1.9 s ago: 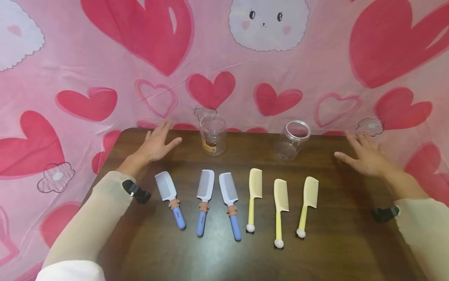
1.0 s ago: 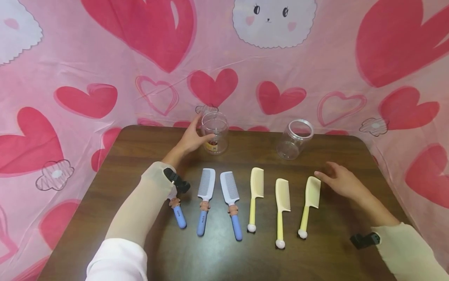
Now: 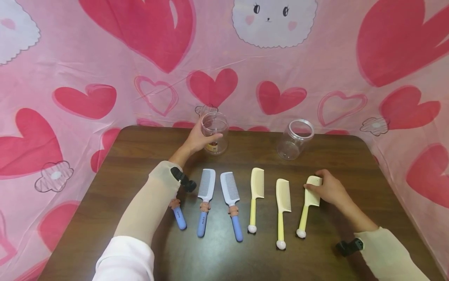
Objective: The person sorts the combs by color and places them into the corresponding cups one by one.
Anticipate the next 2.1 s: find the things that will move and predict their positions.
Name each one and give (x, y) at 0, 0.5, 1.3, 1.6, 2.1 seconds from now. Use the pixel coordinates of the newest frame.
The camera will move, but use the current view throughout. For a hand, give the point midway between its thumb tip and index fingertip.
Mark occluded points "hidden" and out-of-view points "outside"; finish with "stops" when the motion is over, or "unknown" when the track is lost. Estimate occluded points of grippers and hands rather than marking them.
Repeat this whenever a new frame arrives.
yellow comb with white ball end: (308, 204) (308, 203) (312, 200) (315, 184) (308, 156)
right hand: (314, 182) (315, 179) (325, 171) (337, 157) (339, 131)

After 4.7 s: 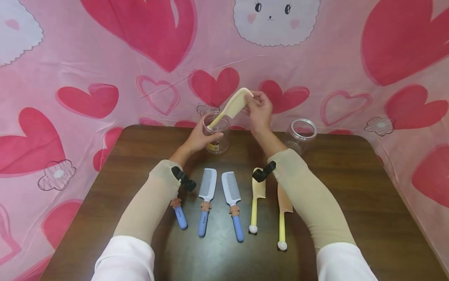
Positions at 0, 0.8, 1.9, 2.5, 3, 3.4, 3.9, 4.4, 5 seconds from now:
yellow comb with white ball end: (226, 112) (222, 123) (220, 128) stops
right hand: (247, 92) (237, 95) (269, 124) (289, 152) (290, 170) (287, 179) (283, 186) (285, 191) (292, 185)

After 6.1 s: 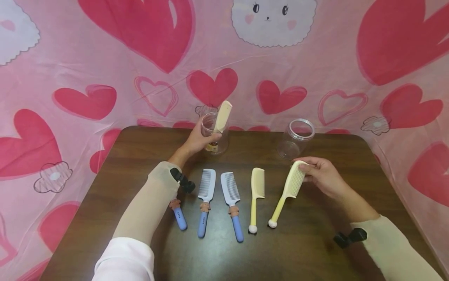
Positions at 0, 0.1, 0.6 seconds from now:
yellow comb with white ball end: (286, 195) (288, 192) (294, 164)
right hand: (299, 165) (302, 161) (317, 135)

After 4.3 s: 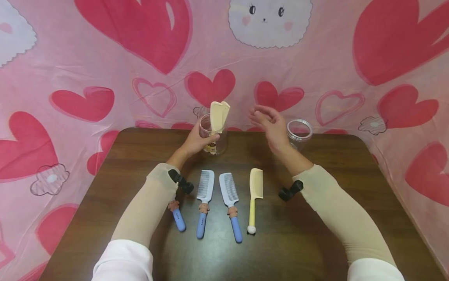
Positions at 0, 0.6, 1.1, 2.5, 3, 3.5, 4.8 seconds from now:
yellow comb with white ball end: (253, 198) (253, 198) (253, 198) (253, 198) (254, 200) (256, 193) (262, 169)
right hand: (255, 109) (271, 142) (266, 162) (256, 174) (259, 179) (266, 171) (281, 140)

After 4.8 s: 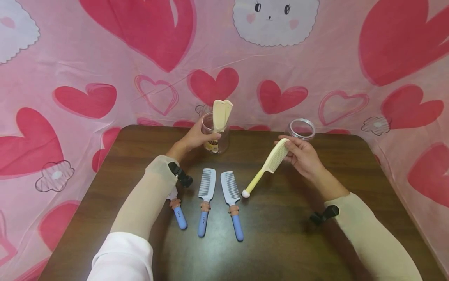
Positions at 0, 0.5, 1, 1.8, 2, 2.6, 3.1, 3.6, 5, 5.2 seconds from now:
yellow comb with white ball end: (265, 169) (269, 141) (262, 117) (241, 104) (237, 104) (229, 108) (224, 119) (220, 126) stops
right hand: (284, 140) (299, 113) (297, 90) (273, 78) (267, 79) (252, 84) (242, 92) (244, 95) (297, 132) (309, 128)

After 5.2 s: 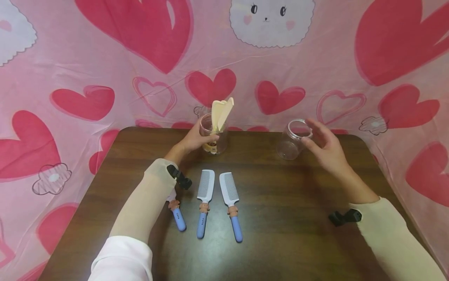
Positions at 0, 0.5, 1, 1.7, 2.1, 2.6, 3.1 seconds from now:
right hand: (307, 129) (317, 124) (308, 127) (300, 130) stops

